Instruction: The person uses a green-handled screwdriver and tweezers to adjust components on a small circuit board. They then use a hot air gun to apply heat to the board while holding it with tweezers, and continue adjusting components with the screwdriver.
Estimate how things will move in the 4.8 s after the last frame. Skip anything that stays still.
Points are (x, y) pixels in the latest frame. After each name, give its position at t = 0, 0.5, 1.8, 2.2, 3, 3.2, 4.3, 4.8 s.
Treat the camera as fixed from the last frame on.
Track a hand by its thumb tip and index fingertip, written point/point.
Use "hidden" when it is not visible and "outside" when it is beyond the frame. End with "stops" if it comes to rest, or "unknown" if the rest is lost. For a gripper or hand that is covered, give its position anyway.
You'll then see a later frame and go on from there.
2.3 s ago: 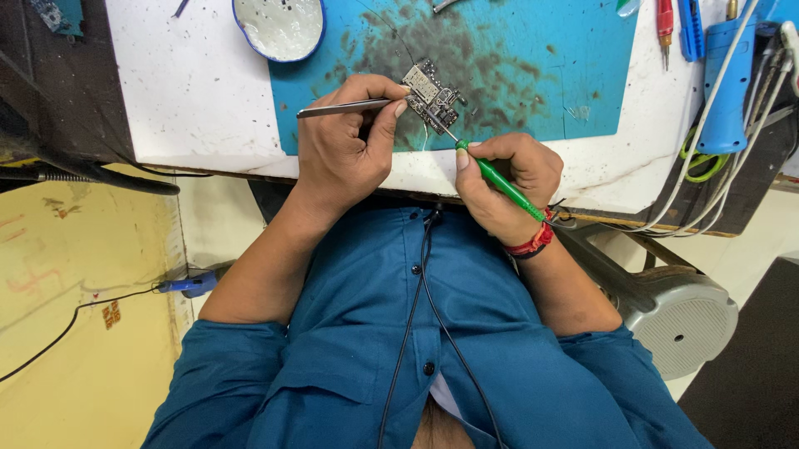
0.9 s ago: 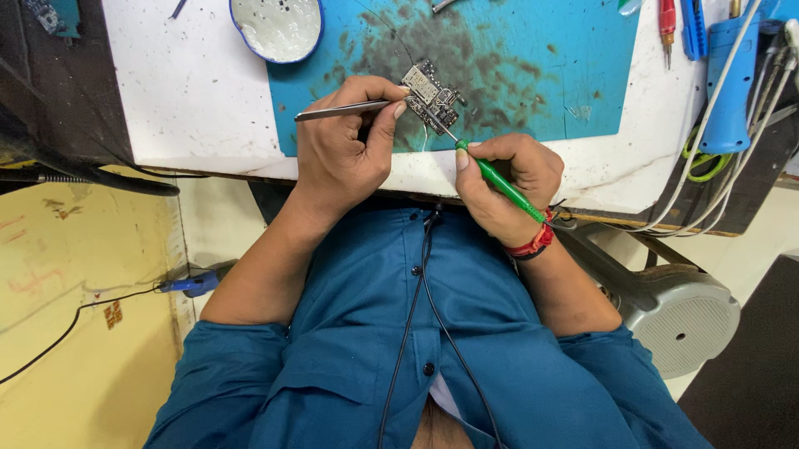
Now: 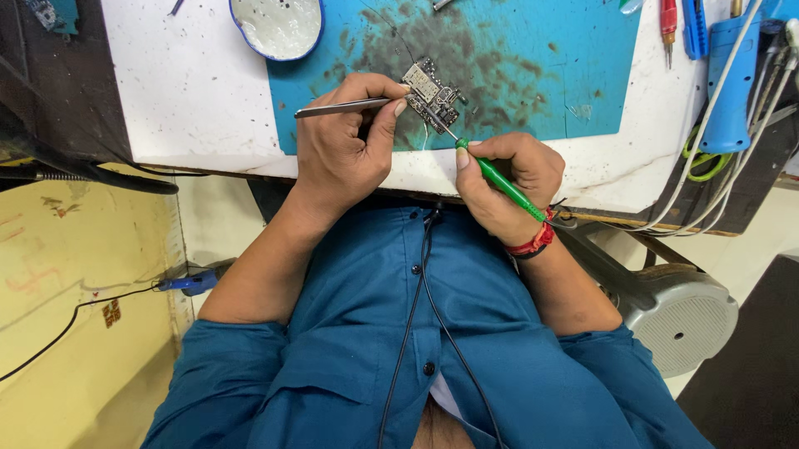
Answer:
green-handled soldering tool: (497, 178) (496, 178) (489, 183) (482, 187) (493, 182) stops
right hand: (464, 149)/(478, 151) (463, 150)/(479, 150) (461, 159)/(470, 156) (459, 164)/(462, 158) (461, 150)/(472, 151) stops

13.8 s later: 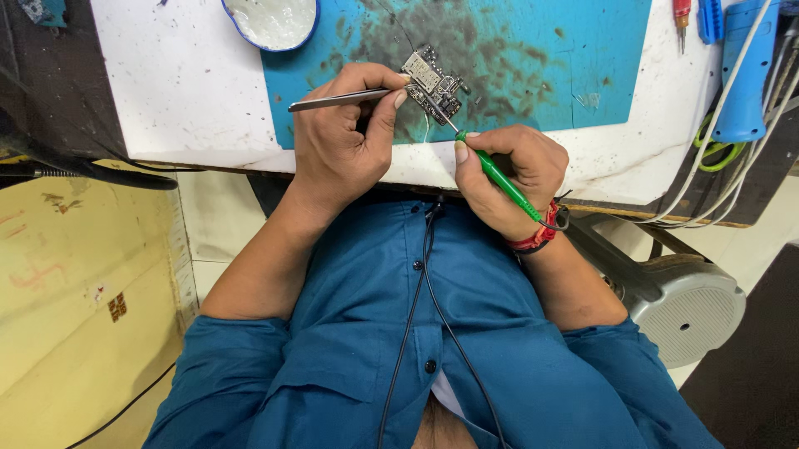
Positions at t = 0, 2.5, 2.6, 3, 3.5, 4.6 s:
green-handled soldering tool: (494, 175) (470, 111) (475, 108) (471, 98) (481, 118) (506, 170)
metal tweezers: (347, 99) hidden hidden (267, 135) (261, 131) (338, 121)
small circuit board: (432, 81) (418, 98) (421, 95) (427, 87) (413, 82) (420, 78)
right hand: (463, 142)/(473, 142) (452, 106)/(451, 59) (462, 102)/(459, 58) (417, 107)/(463, 44) (454, 118)/(490, 54) (473, 143)/(487, 139)

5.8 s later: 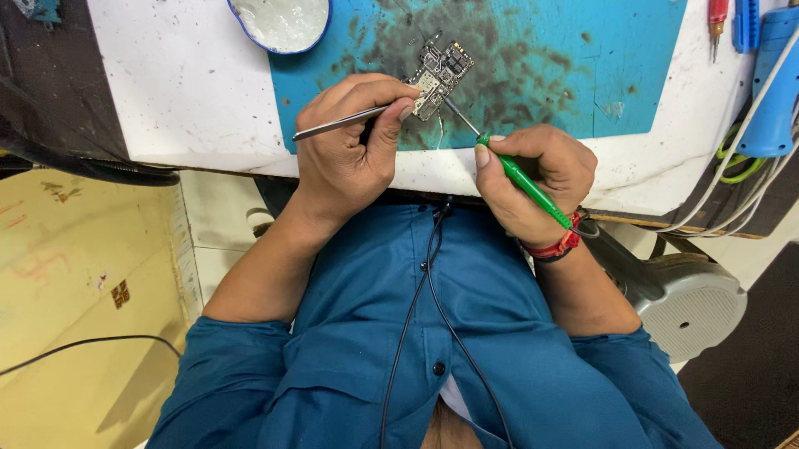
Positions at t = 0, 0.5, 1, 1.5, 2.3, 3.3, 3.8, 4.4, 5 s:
green-handled soldering tool: (519, 178) (518, 179) (519, 179) (520, 178) (479, 146) (509, 120) (542, 159) stops
metal tweezers: (352, 118) (351, 118) (350, 118) (350, 118) (372, 114) (335, 140) (378, 103) (379, 109) (390, 109)
small circuit board: (438, 77) (437, 78) (437, 78) (437, 78) (438, 88) (446, 77) (456, 75) stops
left hand: (411, 98)/(409, 92) (410, 98)/(407, 92) (408, 98)/(409, 92) (410, 100)/(407, 93) (403, 126)/(402, 120) (393, 124)/(383, 98) (438, 85)/(434, 70) (440, 85)/(436, 76) (451, 88)/(443, 82)
right hand: (484, 150)/(498, 144) (484, 150)/(497, 147) (483, 149)/(496, 146) (486, 150)/(500, 146) (457, 146)/(458, 100) (461, 129)/(503, 71) (515, 133)/(535, 124) (507, 130)/(529, 128) (505, 131)/(523, 130)

